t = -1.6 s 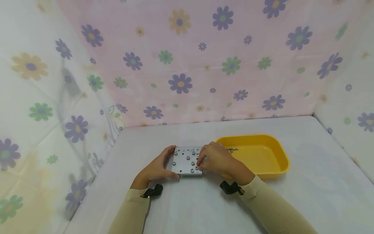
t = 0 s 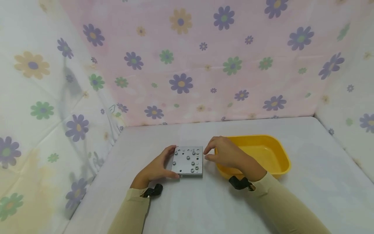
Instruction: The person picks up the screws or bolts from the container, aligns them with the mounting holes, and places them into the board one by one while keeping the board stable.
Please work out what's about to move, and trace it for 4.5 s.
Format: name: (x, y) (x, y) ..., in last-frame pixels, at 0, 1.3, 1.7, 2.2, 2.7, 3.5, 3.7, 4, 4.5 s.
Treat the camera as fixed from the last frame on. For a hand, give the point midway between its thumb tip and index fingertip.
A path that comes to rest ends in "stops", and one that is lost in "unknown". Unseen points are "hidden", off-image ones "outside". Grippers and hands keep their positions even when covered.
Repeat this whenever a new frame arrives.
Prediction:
right hand: (201, 157) (218, 148) (222, 147) (227, 146) (232, 148) (233, 151) stops

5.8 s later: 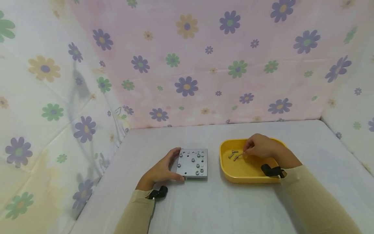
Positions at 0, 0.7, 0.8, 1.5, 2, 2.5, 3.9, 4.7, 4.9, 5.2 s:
long thin silver screw: (240, 155) (237, 148) (237, 148) (233, 146) (227, 147) (219, 150) (203, 153) (194, 165) (192, 167) (190, 168)
right hand: (240, 154) (237, 146) (237, 145) (233, 144) (225, 145) (218, 147) (201, 151) (191, 163) (189, 165) (186, 167)

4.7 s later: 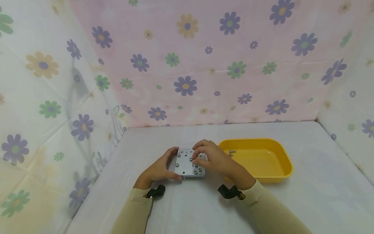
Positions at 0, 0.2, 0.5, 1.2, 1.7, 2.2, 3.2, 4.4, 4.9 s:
long thin silver screw: (192, 164) (191, 166) (188, 167) (185, 170) (185, 172) (184, 172) hidden (184, 173) (184, 173)
right hand: (190, 162) (187, 164) (184, 166) (180, 168) (179, 169) (179, 170) (180, 173) (184, 163) (191, 158)

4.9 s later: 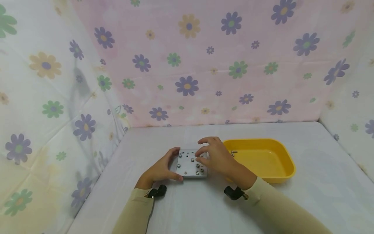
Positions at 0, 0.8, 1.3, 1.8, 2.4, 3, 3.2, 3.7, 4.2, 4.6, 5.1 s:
right hand: (192, 158) (207, 151) (213, 149) (222, 146) (227, 147) (227, 151) (227, 153) (226, 157) stops

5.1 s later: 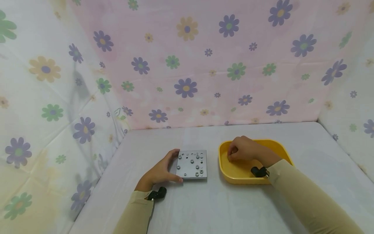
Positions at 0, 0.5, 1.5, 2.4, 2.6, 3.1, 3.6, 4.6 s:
short silver screw: (228, 156) (227, 153) (221, 142) (207, 146) (204, 148) (200, 151) stops
right hand: (225, 158) (224, 154) (217, 141) (204, 146) (201, 147) (197, 149) stops

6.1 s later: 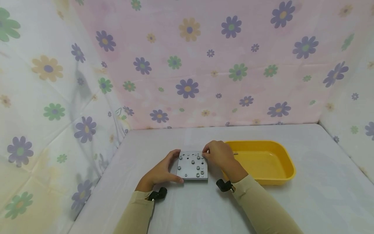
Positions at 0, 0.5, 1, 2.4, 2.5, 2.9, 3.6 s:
right hand: (199, 155) (200, 156) (200, 156) (215, 147) (216, 147) (220, 148) (223, 152)

